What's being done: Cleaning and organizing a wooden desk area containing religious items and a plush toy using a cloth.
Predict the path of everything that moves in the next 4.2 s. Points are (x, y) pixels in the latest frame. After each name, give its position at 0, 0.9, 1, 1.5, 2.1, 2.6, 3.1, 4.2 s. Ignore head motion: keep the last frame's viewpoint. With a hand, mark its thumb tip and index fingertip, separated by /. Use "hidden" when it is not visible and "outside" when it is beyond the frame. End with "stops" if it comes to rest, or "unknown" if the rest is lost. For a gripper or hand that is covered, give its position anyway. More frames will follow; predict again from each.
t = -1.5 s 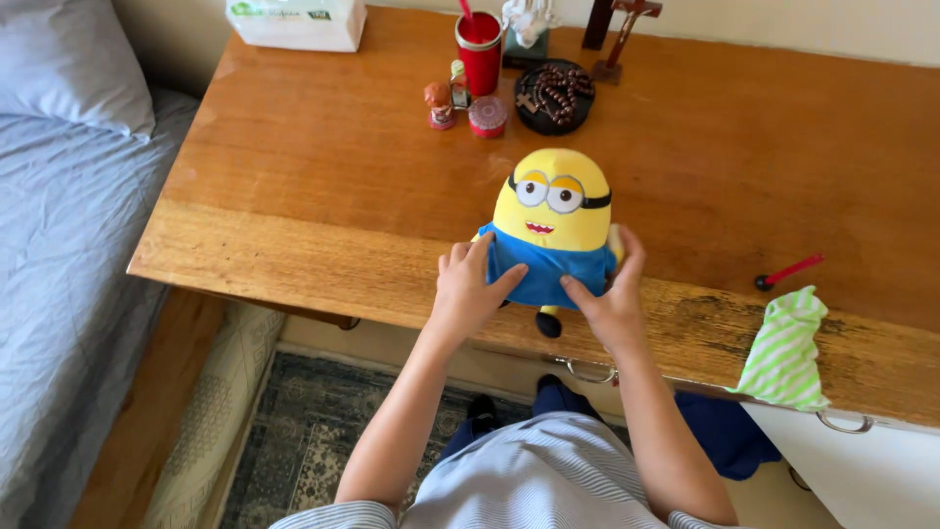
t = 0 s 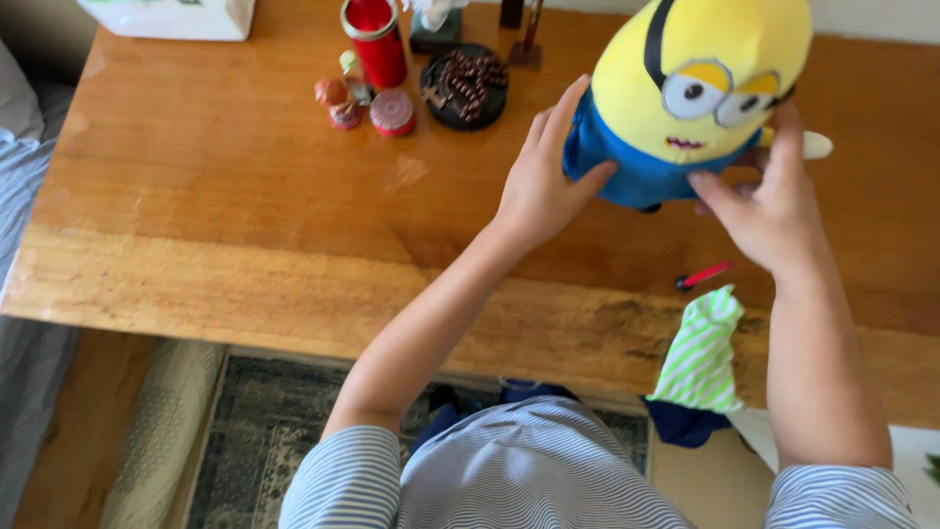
yellow and blue Minion plush toy: (687, 100) (681, 28) (685, 23) (680, 31) (669, 31) (662, 54) stops
small red stick with black base: (702, 276) (702, 276) (702, 276) (702, 276) (702, 276) (702, 276) (702, 276) (540, 205)
left hand: (610, 169)/(579, 77) (637, 72)/(629, 9) (641, 68)/(632, 2) (641, 67)/(628, 9) (631, 68)/(613, 19) (629, 84)/(606, 29) (627, 257)/(635, 235) (478, 227)/(466, 192)
right hand: (698, 174)/(775, 96) (695, 65)/(744, 13) (697, 64)/(744, 15) (692, 70)/(737, 26) (680, 76)/(724, 28) (698, 101)/(741, 53) (709, 263)/(700, 240) (531, 224)/(534, 210)

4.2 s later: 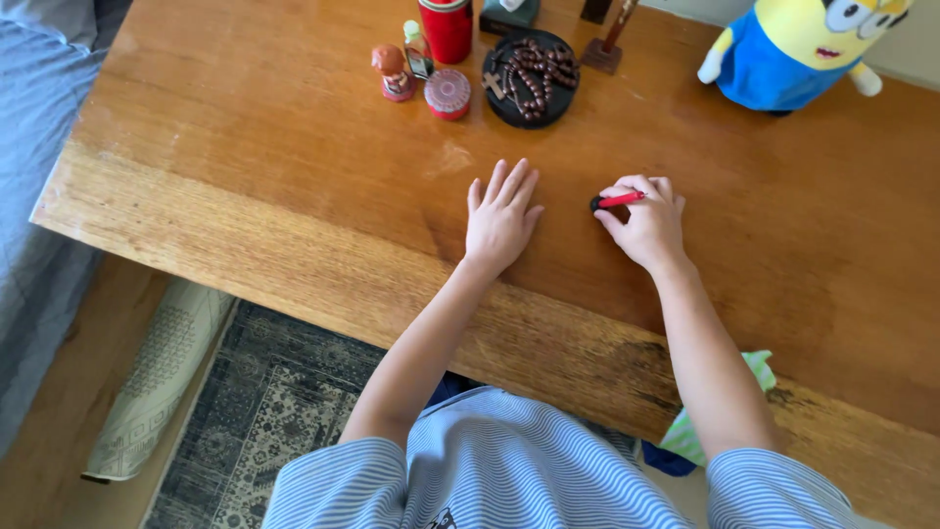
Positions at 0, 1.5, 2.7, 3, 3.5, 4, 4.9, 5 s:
small red stick with black base: (617, 201) (550, 161) (517, 65) stops
round black dish with rosary: (530, 78) (498, 130) stops
left hand: (538, 211)/(533, 171) (498, 196)/(449, 160) (489, 202)/(446, 165) stops
right hand: (596, 218)/(604, 204) (532, 192)/(542, 172) (509, 88)/(510, 74) (510, 85)/(511, 69) (543, 82)/(550, 73) (569, 78)/(592, 54) (575, 81)/(595, 54) (574, 82)/(607, 47)

